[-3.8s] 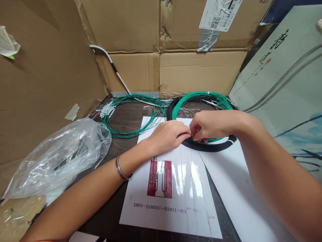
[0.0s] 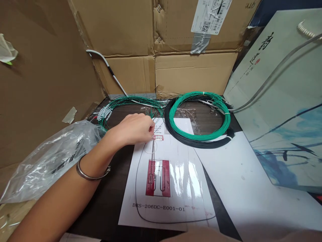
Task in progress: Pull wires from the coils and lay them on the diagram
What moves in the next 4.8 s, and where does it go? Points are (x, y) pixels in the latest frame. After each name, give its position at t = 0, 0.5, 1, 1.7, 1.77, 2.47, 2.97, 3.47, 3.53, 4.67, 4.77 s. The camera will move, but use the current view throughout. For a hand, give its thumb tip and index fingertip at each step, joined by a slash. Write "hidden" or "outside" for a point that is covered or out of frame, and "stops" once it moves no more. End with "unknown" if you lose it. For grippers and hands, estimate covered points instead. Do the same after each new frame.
single black wire: (151, 221) (149, 220) (139, 207) (138, 201) (139, 198) (139, 188) (129, 193) (112, 175) (112, 175) (114, 163) (117, 164)
left hand: (149, 134)/(147, 138) (140, 134)/(142, 137) (161, 126)/(154, 130) (137, 106)/(134, 109) (135, 102)/(133, 106) (148, 96)/(149, 99) (137, 114)/(137, 115) (132, 118)/(134, 113) (134, 118)/(136, 109) (166, 181)/(165, 182) (167, 181)/(169, 181)

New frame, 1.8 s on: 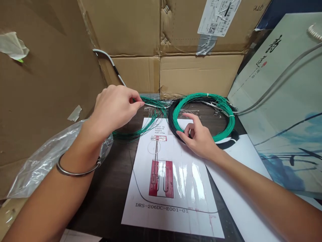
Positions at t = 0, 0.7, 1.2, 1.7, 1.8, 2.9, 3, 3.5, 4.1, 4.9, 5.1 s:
single black wire: (143, 198) (145, 188) (133, 193) (115, 173) (115, 174) (117, 162) (121, 163) (119, 185) (114, 189) stops
left hand: (141, 102)/(138, 105) (156, 96)/(156, 99) (142, 113)/(141, 115) (136, 117)/(138, 113) (138, 118)/(140, 109) (170, 182)/(169, 183) (170, 182)/(173, 182) (159, 129)/(159, 129) (147, 112)/(145, 115) (180, 121)/(182, 123) (175, 119)/(177, 120)
right hand: (179, 132)/(182, 117) (183, 126)/(200, 102) (197, 134)/(189, 118) (180, 136)/(172, 133) (180, 135)/(172, 131) (186, 138)/(168, 124) (188, 130)/(173, 119) (190, 129)/(187, 132) (186, 127)/(186, 131) (180, 132)/(174, 127) (180, 133)/(173, 124)

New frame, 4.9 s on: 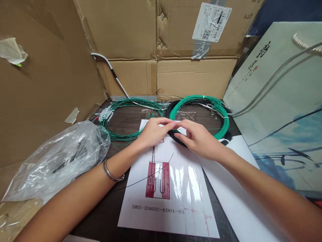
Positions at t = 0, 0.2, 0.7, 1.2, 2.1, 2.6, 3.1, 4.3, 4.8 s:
single green wire: hidden (174, 124) (175, 123) (149, 124) (123, 109) (112, 159) (107, 157) (108, 173) (109, 176)
left hand: (176, 123)/(178, 125) (172, 121)/(173, 122) (167, 112)/(167, 115) (123, 76)/(118, 86) (88, 53)/(100, 62) (132, 113)/(128, 120) (122, 122)/(118, 125) (149, 127)/(150, 130) (155, 129)/(156, 129)
right hand: (176, 134)/(170, 129) (176, 134)/(169, 125) (184, 141)/(182, 127) (191, 126)/(187, 129) (203, 155)/(214, 172) (205, 194)/(200, 203) (201, 193)/(189, 196) (186, 193)/(183, 199) (184, 194)/(184, 203)

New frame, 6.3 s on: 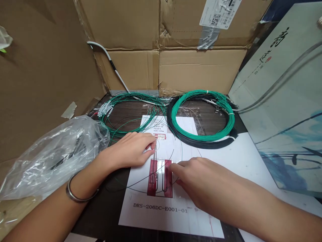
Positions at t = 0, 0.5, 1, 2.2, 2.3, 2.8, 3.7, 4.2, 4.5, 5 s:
single black wire: (111, 189) (111, 189) (120, 190) (132, 201) (132, 200) (124, 183) (124, 181) (124, 181) (124, 181) (127, 189)
single green wire: (107, 158) (105, 153) (105, 157) (111, 157) (111, 157) (101, 166) (101, 167) (101, 168) (101, 167) (104, 162)
left hand: (154, 149)/(150, 152) (156, 147)/(153, 150) (162, 167)/(156, 167) (168, 152)/(167, 155) (168, 152)/(168, 155) (171, 146)/(170, 151) (174, 148)/(170, 155) (175, 150)/(171, 158) (174, 149)/(171, 157) (151, 146)/(151, 145)
right hand: (191, 178)/(179, 184) (186, 172)/(174, 178) (183, 145)/(176, 146) (194, 157)/(193, 162) (192, 156)/(192, 160) (174, 134)/(177, 136) (172, 133)/(171, 135) (169, 134)/(174, 136) (170, 135)/(175, 137) (172, 139)/(177, 142)

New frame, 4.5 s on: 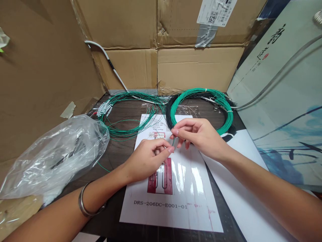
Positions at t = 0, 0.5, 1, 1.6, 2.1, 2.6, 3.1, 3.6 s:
single black wire: (123, 179) (126, 186) (125, 188) (125, 196) (124, 199) (123, 201) (124, 200) (123, 199)
left hand: (172, 146)/(170, 155) (150, 144)/(150, 144) (150, 135)/(150, 137) (148, 142)/(156, 136) (154, 141)/(160, 138) (163, 138)/(167, 136) (159, 134)/(162, 130) (154, 138)/(159, 133)
right hand: (168, 133)/(173, 135) (171, 137)/(175, 140) (170, 138)/(173, 141) (168, 144)/(170, 147) (168, 140)/(170, 144) (165, 145)/(167, 146) (166, 142)/(169, 146) (167, 141)/(171, 145)

